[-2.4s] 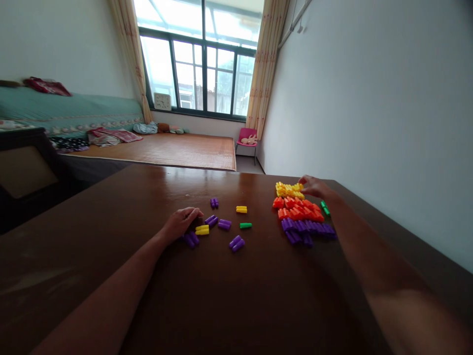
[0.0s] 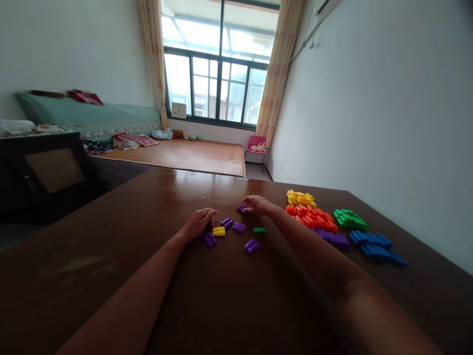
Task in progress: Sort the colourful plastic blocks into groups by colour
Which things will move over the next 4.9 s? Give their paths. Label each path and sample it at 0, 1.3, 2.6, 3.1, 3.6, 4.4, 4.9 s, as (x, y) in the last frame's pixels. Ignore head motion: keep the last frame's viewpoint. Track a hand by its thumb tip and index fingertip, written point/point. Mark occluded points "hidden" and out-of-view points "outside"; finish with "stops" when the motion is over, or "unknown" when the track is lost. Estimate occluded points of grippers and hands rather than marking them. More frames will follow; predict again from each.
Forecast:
purple double block: (241, 209) hidden (309, 195) stops
purple double block: (239, 228) (239, 228) (307, 210) hidden hidden hidden hidden
purple double block: (226, 224) (226, 224) (226, 224) (226, 224) (226, 224) (228, 228) (338, 221)
right hand: (244, 213)/(243, 206) (306, 191)/(310, 193) (299, 214)/(300, 210) (299, 206)/(298, 203) (287, 210)/(287, 205) (225, 235)/(224, 227) (337, 228)/(331, 211)

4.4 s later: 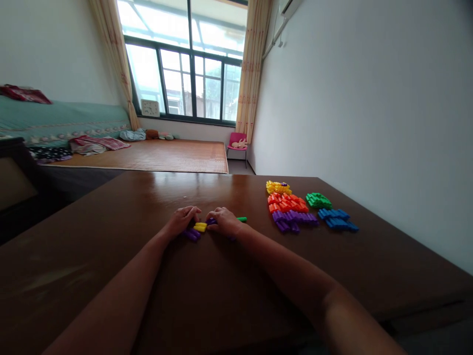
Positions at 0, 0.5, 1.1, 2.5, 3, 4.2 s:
purple double block: (211, 222) (307, 203) hidden hidden hidden hidden
purple double block: (192, 235) (192, 235) (192, 235) (192, 235) (219, 248) (307, 216)
yellow double block: (200, 227) (200, 227) (200, 227) (207, 229) (213, 234) (213, 234)
left hand: (200, 208)/(202, 215) (200, 209)/(202, 214) (199, 209)/(202, 215) (206, 213)/(207, 221) (213, 212)/(215, 217) (188, 209)/(186, 215)
right hand: (209, 229)/(208, 222) (306, 209)/(301, 195) (241, 235)/(231, 227) (246, 232)/(242, 229) (223, 255)/(214, 245) (314, 217)/(301, 200)

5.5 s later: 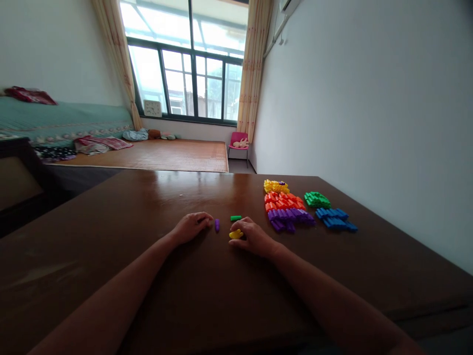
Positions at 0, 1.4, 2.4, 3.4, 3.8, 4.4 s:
green single block: (236, 218) (236, 218) (236, 218) (264, 211) (309, 196) hidden

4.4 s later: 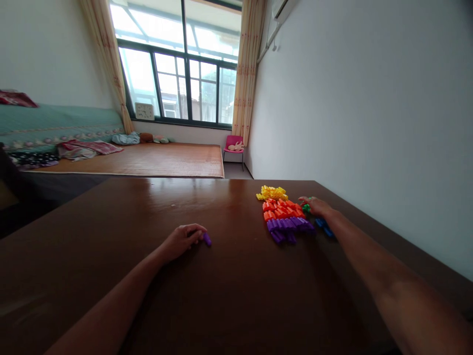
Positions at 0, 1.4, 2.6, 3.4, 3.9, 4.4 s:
left hand: (205, 233)/(206, 234) (203, 234)/(205, 234) (201, 224)/(193, 240) (201, 227)/(203, 232) stops
right hand: (312, 209)/(300, 203) (292, 217)/(296, 217) (319, 207)/(313, 208) (320, 207)/(313, 205) (319, 207)/(310, 206) (312, 209)/(304, 210)

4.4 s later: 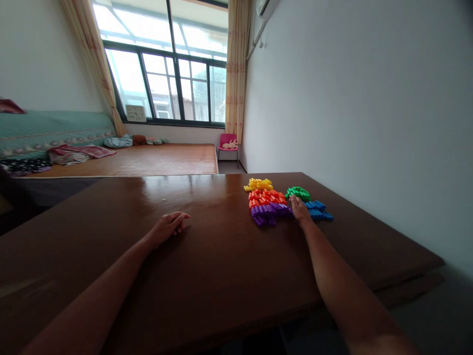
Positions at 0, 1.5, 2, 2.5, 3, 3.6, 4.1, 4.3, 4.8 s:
pile of blue blocks: (319, 211) (319, 211) (319, 211) (319, 211) (319, 211) (310, 208) (287, 212) (269, 210) (217, 210)
pile of purple blocks: (269, 213) (269, 213) (269, 213) (269, 213) (269, 213) (272, 213) (269, 218) (259, 221) (215, 233)
left hand: (187, 215)/(190, 220) (235, 208)/(233, 202) (265, 221)/(258, 196) (251, 201)/(249, 193) (250, 199)/(248, 194) (258, 206)/(256, 197) (265, 222)/(261, 202) (255, 226)/(253, 206) (201, 225)/(204, 212)
right hand: (293, 196)/(287, 198) (331, 195)/(324, 198) (321, 196)/(316, 199) (322, 195)/(316, 199) (321, 197)/(317, 200) (319, 199)/(315, 199) (288, 203)/(287, 201) (273, 206)/(275, 201) (220, 207)/(220, 201)

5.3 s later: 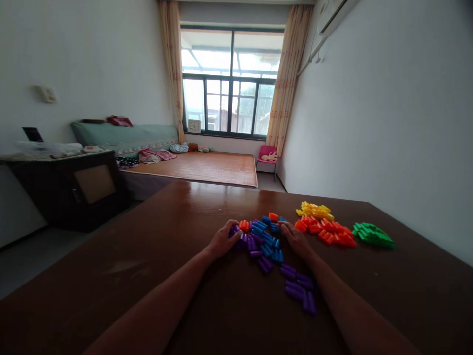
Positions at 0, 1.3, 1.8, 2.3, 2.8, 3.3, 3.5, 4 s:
pile of green blocks: (372, 235) (372, 235) (372, 235) (339, 237) (301, 240) (291, 257) stops
pile of orange blocks: (327, 231) (327, 231) (327, 231) (308, 235) (286, 240) (289, 221) (289, 221) (283, 231)
pile of yellow blocks: (315, 211) (315, 211) (315, 211) (315, 211) (315, 211) (315, 211) (314, 211) (289, 216)
left hand: (240, 233)/(239, 227) (234, 226)/(237, 225) (238, 230)/(241, 228) (239, 230)/(242, 227) (239, 230)/(243, 226) (238, 230)/(243, 226) (238, 231)/(242, 226) (246, 247)/(247, 229)
right hand: (282, 227)/(276, 224) (303, 318)/(284, 277) unknown

